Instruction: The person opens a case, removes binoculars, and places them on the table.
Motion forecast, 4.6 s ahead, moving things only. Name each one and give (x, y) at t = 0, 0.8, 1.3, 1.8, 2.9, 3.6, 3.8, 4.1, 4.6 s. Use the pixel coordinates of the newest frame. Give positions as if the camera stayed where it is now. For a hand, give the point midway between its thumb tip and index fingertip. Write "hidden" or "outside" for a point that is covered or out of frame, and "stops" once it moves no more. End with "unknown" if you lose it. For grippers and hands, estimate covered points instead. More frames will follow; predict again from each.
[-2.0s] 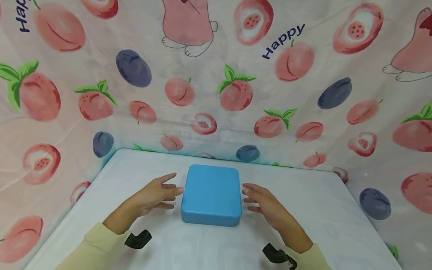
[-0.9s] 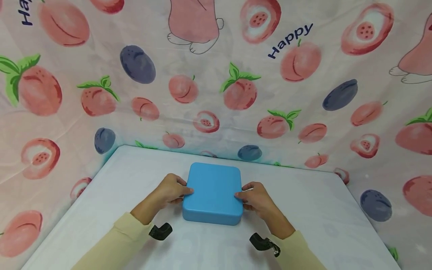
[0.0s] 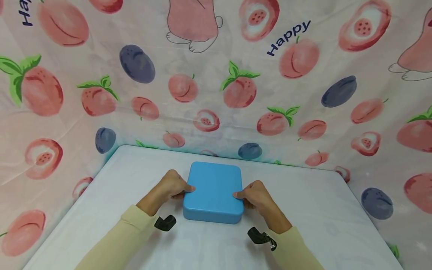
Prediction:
blue square case lid: (214, 187) (214, 186) (215, 186) (215, 186) (215, 181) (214, 178) (213, 177) (209, 177) (201, 179)
left hand: (191, 188) (193, 188) (193, 187) (193, 188) (192, 183) (191, 177) (188, 177) (184, 178) (176, 181)
right hand: (239, 195) (238, 195) (239, 192) (240, 191) (239, 187) (239, 185) (239, 184) (236, 184) (228, 185)

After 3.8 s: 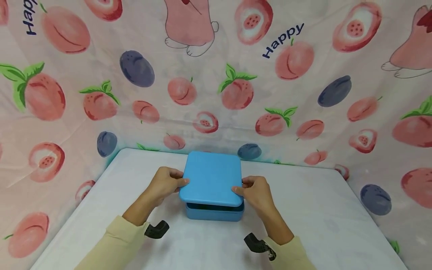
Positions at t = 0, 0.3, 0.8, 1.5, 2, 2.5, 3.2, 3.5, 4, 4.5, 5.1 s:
blue square case lid: (213, 178) (209, 178) (201, 179) (184, 180) (174, 181) (162, 182) (147, 186) (143, 188) (137, 190) (135, 194) (133, 197)
left hand: (188, 178) (185, 179) (176, 182) (159, 183) (149, 184) (137, 187) (120, 189) (116, 190) (111, 193) (108, 196) (109, 197)
right hand: (238, 184) (236, 184) (228, 185) (210, 188) (202, 188) (190, 190) (174, 194) (168, 198) (161, 203) (158, 205) (156, 207)

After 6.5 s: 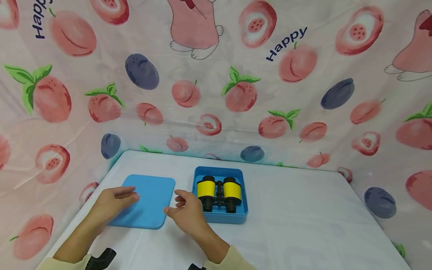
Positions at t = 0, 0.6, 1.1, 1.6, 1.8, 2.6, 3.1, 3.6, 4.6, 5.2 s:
left hand: (139, 191) (171, 186) (194, 185) (206, 184) (208, 185) (195, 184) stops
right hand: (170, 199) (187, 192) (203, 192) (215, 189) (218, 189) (219, 193) (217, 194) (217, 194) (216, 193) (218, 188)

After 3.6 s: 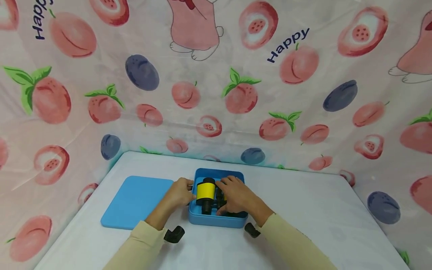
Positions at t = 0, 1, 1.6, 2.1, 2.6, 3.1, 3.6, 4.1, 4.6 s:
yellow and black binoculars: (218, 195) (219, 194) (220, 189) (221, 184) (224, 180) (229, 179) (236, 178) (244, 180) (250, 179)
right hand: (216, 197) (216, 195) (217, 190) (219, 186) (222, 181) (226, 180) (233, 179) (240, 180) (247, 180)

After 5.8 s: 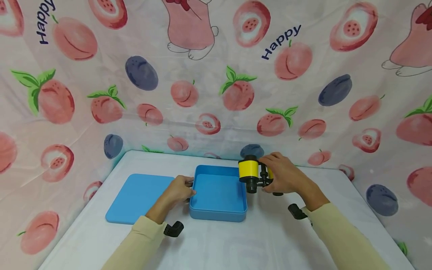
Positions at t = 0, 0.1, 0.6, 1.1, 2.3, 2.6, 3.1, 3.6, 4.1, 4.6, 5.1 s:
yellow and black binoculars: (263, 174) (265, 174) (273, 175) (282, 179) (287, 189) (288, 189) (288, 192) (288, 193) (289, 192) (289, 191) hidden
right hand: (260, 175) (262, 175) (270, 176) (279, 179) (284, 188) (284, 189) (284, 191) (284, 192) (286, 191) (287, 190) unknown

